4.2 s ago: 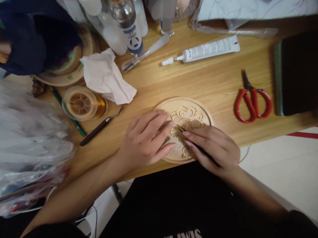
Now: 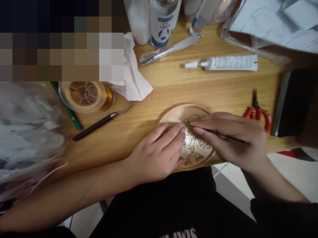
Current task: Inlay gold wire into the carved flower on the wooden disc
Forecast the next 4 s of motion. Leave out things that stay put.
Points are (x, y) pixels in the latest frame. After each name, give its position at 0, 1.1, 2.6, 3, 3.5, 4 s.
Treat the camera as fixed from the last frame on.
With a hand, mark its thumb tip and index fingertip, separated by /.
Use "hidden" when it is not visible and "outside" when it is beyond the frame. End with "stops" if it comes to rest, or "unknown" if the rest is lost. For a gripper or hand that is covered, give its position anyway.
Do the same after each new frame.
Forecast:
black straight tweezers: (219, 134) (219, 139) (206, 145) (217, 145) (211, 146) (205, 148)
right hand: (196, 131)/(192, 128) (199, 134)/(194, 129) (190, 134)/(193, 123) (198, 133)/(205, 123) (193, 133)/(194, 128) (193, 132)/(199, 125)

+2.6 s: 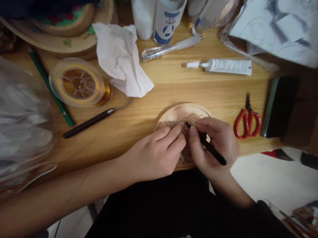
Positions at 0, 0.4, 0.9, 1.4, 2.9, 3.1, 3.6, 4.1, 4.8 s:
black straight tweezers: (206, 143) (217, 143) (210, 144) (205, 146) (204, 143) (208, 142) (211, 141) (214, 143) (210, 142)
right hand: (190, 132)/(194, 122) (197, 132)/(206, 121) (192, 132)/(194, 126) (193, 131)/(199, 123) (190, 131)/(199, 123) (189, 132)/(202, 123) (194, 132)/(200, 126) (196, 134)/(204, 127) (193, 131)/(196, 131)

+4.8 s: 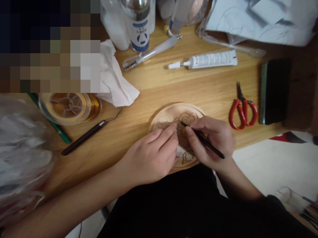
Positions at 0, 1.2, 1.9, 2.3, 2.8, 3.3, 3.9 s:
right hand: (185, 131)/(186, 131) (189, 130)/(195, 137) (187, 130)/(191, 137) (187, 130)/(190, 137) (187, 132)/(190, 137) (187, 130)/(191, 136) (185, 130)/(192, 137)

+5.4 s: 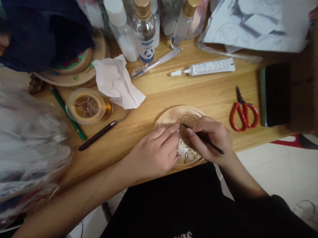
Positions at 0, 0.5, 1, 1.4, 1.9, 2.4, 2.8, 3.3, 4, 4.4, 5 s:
black straight tweezers: (203, 138) (204, 138) (204, 138) (203, 138) (202, 139) (202, 137) (203, 138) (202, 138) (204, 140) (203, 140) (215, 138)
right hand: (189, 132)/(190, 135) (189, 131)/(191, 137) (189, 131)/(191, 138) (188, 130)/(191, 137) (188, 132)/(189, 137) (188, 130)/(186, 133) (188, 131)/(190, 135) (188, 131)/(191, 136) (190, 131)/(193, 137) (189, 132)/(191, 135) (196, 130)/(209, 127)

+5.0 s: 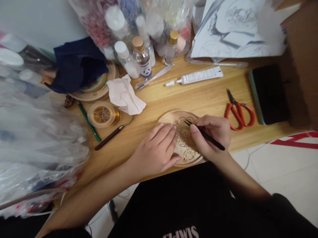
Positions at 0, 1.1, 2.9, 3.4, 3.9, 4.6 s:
black straight tweezers: (205, 135) (245, 140) (277, 173) (256, 146) (246, 108) (205, 116)
left hand: (181, 154)/(178, 135) (176, 134)/(175, 134) (147, 186)/(143, 183) unknown
right hand: (190, 129)/(198, 125) (228, 129)/(241, 128) (259, 177)/(257, 157) (240, 148)/(239, 137) (217, 112)/(220, 105) (190, 124)/(187, 120)

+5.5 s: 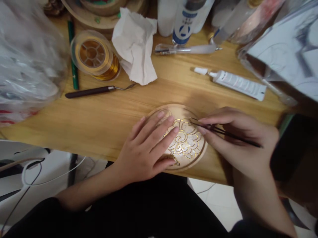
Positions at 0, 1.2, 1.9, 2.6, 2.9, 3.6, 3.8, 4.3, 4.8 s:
black straight tweezers: (226, 134) (217, 145) (212, 144) (213, 144) (213, 143) (213, 146) (214, 147) (217, 151) (226, 163)
round wooden disc with gold wire flower: (174, 138) (169, 142) stops
left hand: (176, 160)/(177, 129) (183, 179)/(180, 141) (183, 177)/(181, 139) (182, 174)/(180, 140) (181, 173)/(180, 140) (181, 172)/(180, 140) (182, 173)/(180, 140) (181, 172)/(180, 139) (179, 172)/(181, 144)
right hand: (198, 130)/(198, 124) (193, 144)/(191, 142) (191, 143)/(188, 141) (190, 143)/(187, 141) (191, 143)/(188, 141) (191, 146)/(188, 144) (190, 149)/(188, 146) (192, 153)/(190, 151) (198, 166)/(198, 167)

